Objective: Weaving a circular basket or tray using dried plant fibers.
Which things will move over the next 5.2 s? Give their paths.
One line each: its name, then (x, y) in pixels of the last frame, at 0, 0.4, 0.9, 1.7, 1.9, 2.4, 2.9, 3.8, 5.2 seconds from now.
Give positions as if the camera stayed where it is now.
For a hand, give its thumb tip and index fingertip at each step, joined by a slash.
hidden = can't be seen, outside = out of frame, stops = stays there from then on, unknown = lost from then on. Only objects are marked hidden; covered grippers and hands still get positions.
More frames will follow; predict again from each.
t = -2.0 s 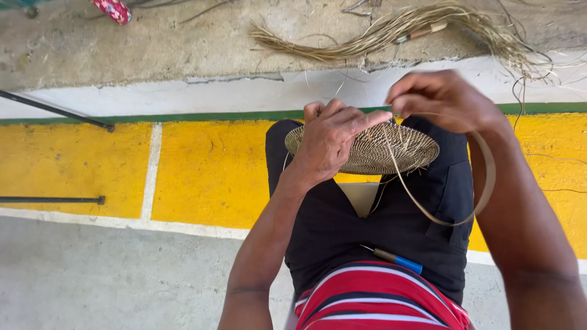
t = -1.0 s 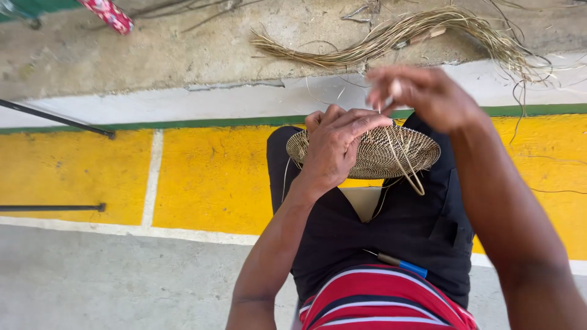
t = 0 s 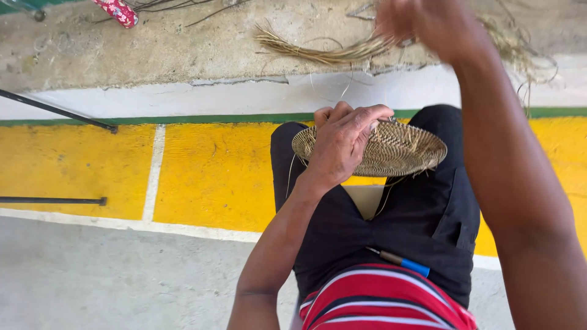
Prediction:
round woven fiber tray: (370, 148) (366, 146) (357, 144) (356, 148) (358, 148) (355, 147) (357, 145) (370, 149) (370, 147)
single dried fiber strand: (386, 85) (374, 89) (373, 83) (371, 71) (364, 44) (408, 46) (416, 44) (386, 195) hidden
left hand: (372, 130)/(389, 113) (368, 123)/(377, 117) (367, 112)/(372, 104) (374, 117)/(378, 108) (369, 120)/(372, 113) (362, 124)/(381, 103) (364, 127)/(382, 106) (365, 132)/(387, 122) (371, 126)/(376, 111)
right hand: (400, 16)/(388, 29) (379, 73)/(376, 82) unknown

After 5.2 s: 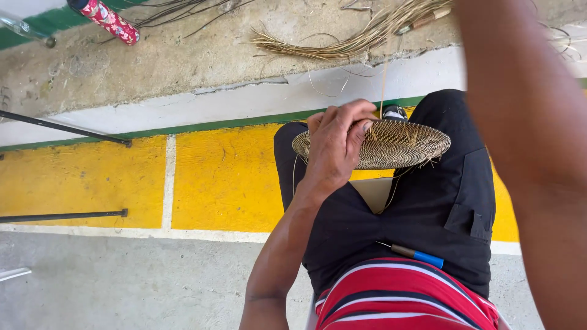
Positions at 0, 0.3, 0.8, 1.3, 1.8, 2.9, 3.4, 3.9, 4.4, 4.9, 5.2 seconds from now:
round woven fiber tray: (371, 144) (367, 140) (361, 142) (359, 144) (358, 144) (368, 149) (367, 147) (371, 138) (374, 138) (362, 139) (362, 141)
single dried fiber strand: hidden (384, 76) (470, 58) (450, 48) (451, 62) (399, 194) (405, 163) (393, 129) (377, 85) (357, 61) (465, 133)
left hand: (369, 122)/(373, 107) (367, 117)/(376, 105) (362, 122)/(373, 107) (358, 123)/(370, 107) (357, 122)/(371, 106) (356, 139)/(380, 128) (363, 134)/(385, 118) (366, 128)/(383, 118) (369, 112)/(371, 102) (369, 114)/(370, 104) (363, 115)/(366, 104)

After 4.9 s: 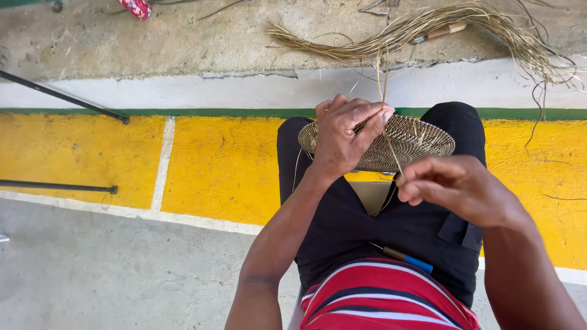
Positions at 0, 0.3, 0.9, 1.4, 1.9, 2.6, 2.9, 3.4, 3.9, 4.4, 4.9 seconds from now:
round woven fiber tray: (376, 143) (376, 145) (371, 148) (371, 153) (375, 166) (376, 159) (376, 156) (380, 152) (385, 147) (383, 150) (386, 143)
single dried fiber strand: (381, 64) (484, 148) (454, 106) (391, 91) (383, 162) (423, 138) (436, 139) (433, 124) (420, 162) (420, 148) (394, 97)
left hand: (387, 118)/(389, 109) (381, 118)/(385, 108) (378, 122)/(374, 114) (373, 138)/(371, 129) (371, 170)/(367, 162) (387, 149)/(373, 140) (386, 143)/(379, 131) (389, 136)/(393, 126) (384, 137)/(412, 123) (385, 136)/(410, 121) (390, 130)/(410, 121)
right hand: (414, 186)/(404, 181) (416, 161)/(426, 159) (404, 129)/(409, 131) (403, 135)/(400, 118) (378, 146)/(371, 138) (400, 152)/(410, 144) (407, 144)/(416, 136) (423, 109)/(426, 111) (400, 98)/(393, 101) (419, 94)/(408, 93) outside/(373, 10)

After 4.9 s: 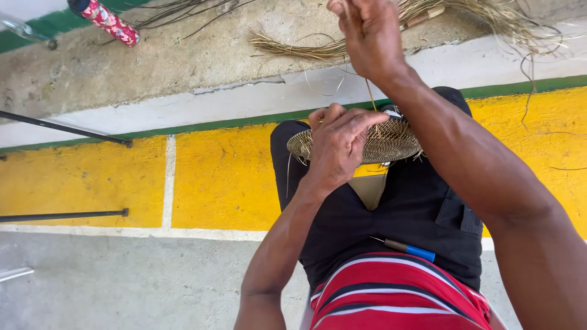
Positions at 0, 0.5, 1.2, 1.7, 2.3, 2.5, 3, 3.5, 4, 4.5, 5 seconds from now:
round woven fiber tray: (367, 140) (356, 145) (349, 145) (349, 147) (346, 147) (346, 147) (347, 150) (355, 147) (357, 150) (365, 142) (362, 140)
single dried fiber strand: (371, 94) (382, 88) (454, 71) (456, 75) (459, 105) (445, 116) (424, 209) (373, 94) (391, 165) (370, 83) (371, 73)
left hand: (369, 127)/(386, 116) (361, 126)/(375, 114) (354, 126)/(370, 110) (352, 127)/(369, 111) (366, 130)/(369, 112) (353, 127)/(368, 109) (354, 132)/(373, 116) (358, 136)/(376, 125) (362, 139)/(379, 126) (365, 134)/(382, 123) (361, 124)/(373, 109)
right hand: (344, 1)/(339, 13) (454, 41)/(472, 27) (391, 129)/(402, 123) (392, 124)/(403, 125) (374, 127)/(377, 124) (374, 128)/(374, 123) (382, 118)/(375, 114) (374, 40)/(381, 53) (380, 91)/(374, 96) outside/(347, 5) (451, 64)/(448, 51)

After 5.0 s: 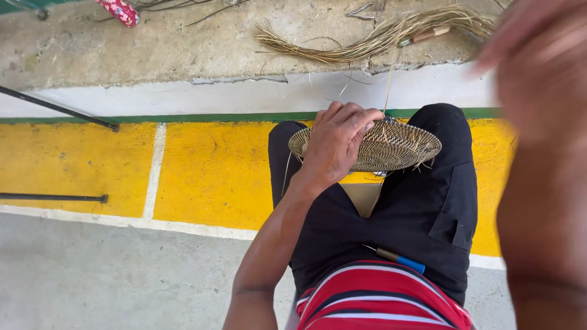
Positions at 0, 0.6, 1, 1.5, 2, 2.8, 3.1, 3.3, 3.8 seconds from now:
round woven fiber tray: (365, 146) (355, 145) (355, 148) (354, 149) (350, 148) (349, 151) (350, 151) (350, 150) (354, 159)
single dried fiber strand: (390, 82) (426, 102) (421, 108) (447, 91) (441, 82) (433, 82) (436, 86) (431, 93) (390, 208)
left hand: (365, 130)/(380, 116) (362, 132)/(375, 111) (362, 133)/(376, 113) (362, 133)/(374, 113) (360, 134)/(370, 114) (368, 135)/(360, 125) (366, 137)/(360, 128) (366, 140)/(359, 132) (367, 161)/(360, 150)
right hand: (474, 82)/(472, 69) (384, 140)/(389, 134) (384, 138)/(386, 133) (379, 137)/(381, 131) (377, 135)/(382, 133) (377, 136)/(383, 135) (374, 140)/(381, 138) (373, 143)/(380, 140) (379, 150)/(366, 141)

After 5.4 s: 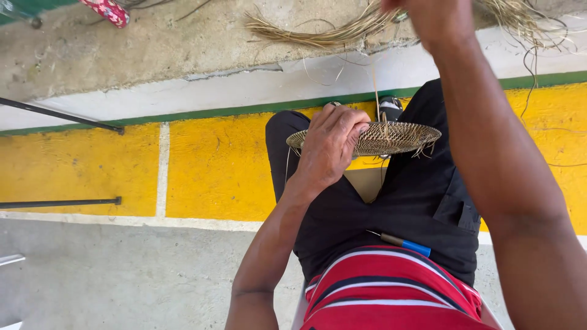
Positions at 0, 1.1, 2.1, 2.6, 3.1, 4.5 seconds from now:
round woven fiber tray: (364, 138) (362, 139) (352, 138) stops
single dried fiber strand: (376, 82) (402, 84) (427, 68) (418, 60) (412, 74) (370, 79)
left hand: (365, 129)/(365, 119) (365, 117)/(372, 106) (355, 121)/(370, 101) (355, 119)/(365, 101) (360, 117)/(358, 111) (361, 126)/(361, 117)
right hand: outside (486, 0)/outside (378, 122)/(385, 118) (375, 119)/(379, 115) (376, 121)/(379, 116) (381, 13)/(380, 28)

